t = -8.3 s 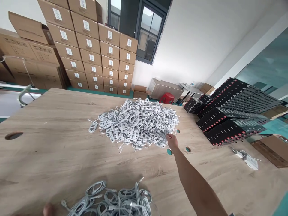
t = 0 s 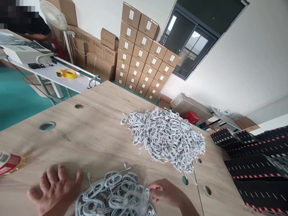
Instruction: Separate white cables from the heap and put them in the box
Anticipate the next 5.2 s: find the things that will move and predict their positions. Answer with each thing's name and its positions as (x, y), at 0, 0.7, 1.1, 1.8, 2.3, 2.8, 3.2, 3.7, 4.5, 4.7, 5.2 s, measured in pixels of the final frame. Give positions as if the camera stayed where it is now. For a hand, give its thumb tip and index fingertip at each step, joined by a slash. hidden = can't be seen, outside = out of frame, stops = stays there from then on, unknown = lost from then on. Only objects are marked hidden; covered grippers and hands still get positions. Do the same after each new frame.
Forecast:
coiled white cable: hidden (146, 158) (152, 157) hidden hidden hidden hidden hidden hidden hidden hidden
coiled white cable: hidden hidden hidden (137, 142) (138, 142) (163, 158) hidden hidden hidden hidden hidden
left hand: (78, 168)/(62, 165) (79, 171)/(62, 165) (78, 170)/(62, 166) (77, 173)/(59, 170) (76, 173)/(60, 171) (77, 170)/(60, 168) (78, 169)/(62, 163) (77, 171)/(60, 168) (79, 170)/(62, 163) (78, 171)/(61, 166) (77, 171)/(61, 167)
right hand: (155, 182)/(152, 181) (148, 154)/(147, 154) (153, 155)/(152, 154) (143, 145)/(140, 138) (139, 144)/(137, 144) (159, 150)/(158, 150) (147, 143)/(150, 135) (161, 127)/(161, 123) (153, 138)/(156, 131) (156, 132)/(156, 127) (161, 134)/(159, 134)

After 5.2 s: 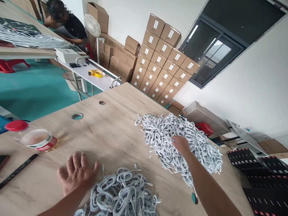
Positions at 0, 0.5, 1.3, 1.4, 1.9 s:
coiled white cable: (171, 142) (181, 156) (144, 172) stops
coiled white cable: hidden hidden (182, 144) (187, 147) (140, 199)
right hand: (174, 140)/(171, 140) (181, 151)/(180, 152) (181, 141)/(180, 139) (187, 142)/(187, 140) (138, 202)/(137, 192)

